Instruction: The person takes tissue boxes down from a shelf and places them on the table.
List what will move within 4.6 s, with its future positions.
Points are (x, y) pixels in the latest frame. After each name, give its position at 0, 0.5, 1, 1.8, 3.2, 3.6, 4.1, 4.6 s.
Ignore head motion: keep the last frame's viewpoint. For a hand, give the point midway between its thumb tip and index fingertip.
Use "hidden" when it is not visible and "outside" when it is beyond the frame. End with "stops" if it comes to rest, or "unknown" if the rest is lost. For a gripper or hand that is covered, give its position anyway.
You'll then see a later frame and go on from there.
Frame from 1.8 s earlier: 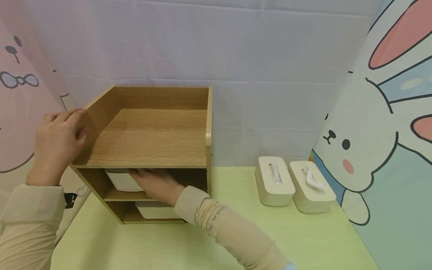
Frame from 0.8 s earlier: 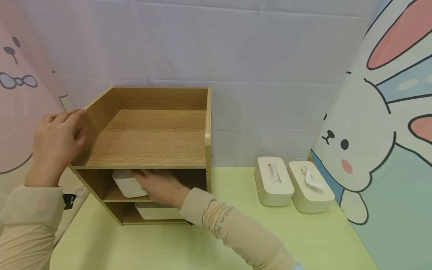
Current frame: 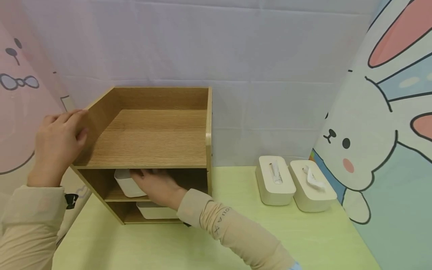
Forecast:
white tissue box: (133, 182) (136, 183) (141, 186) (152, 193) (183, 211) (197, 224) (217, 231) (236, 235)
right hand: (137, 178) (141, 182) (150, 185) (161, 198) (207, 228) (223, 241) (244, 250) (261, 262)

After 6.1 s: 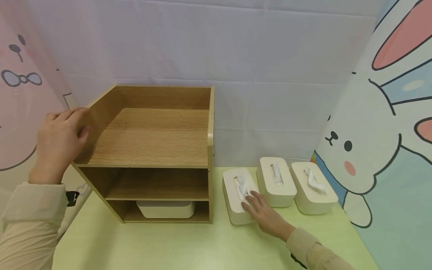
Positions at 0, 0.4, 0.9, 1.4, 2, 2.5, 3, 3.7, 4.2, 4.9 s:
white tissue box: (242, 195) (241, 185) (240, 179) stops
right hand: (247, 207) (241, 198) (240, 193) (239, 191) (233, 187) (218, 201) (207, 222) (185, 221) (180, 212) (178, 210)

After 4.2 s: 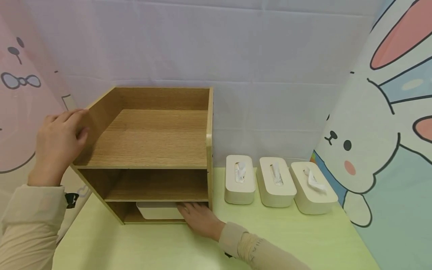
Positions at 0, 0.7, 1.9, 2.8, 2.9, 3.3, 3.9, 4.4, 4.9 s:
white tissue box: (165, 210) (164, 211) (164, 214) (164, 219) (164, 220) (169, 223) (176, 231) (184, 239) (198, 244)
right hand: (180, 213) (178, 211) (178, 213) (181, 223) (182, 224) (187, 228) (196, 238) (204, 246) (218, 249)

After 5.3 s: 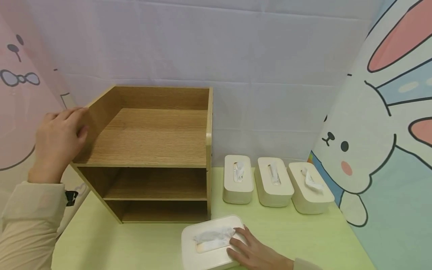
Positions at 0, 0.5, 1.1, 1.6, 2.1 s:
white tissue box: (214, 243) (236, 237) (248, 221) (251, 213) (251, 214)
right hand: (229, 258) (249, 251) (262, 236) (264, 227) (264, 219)

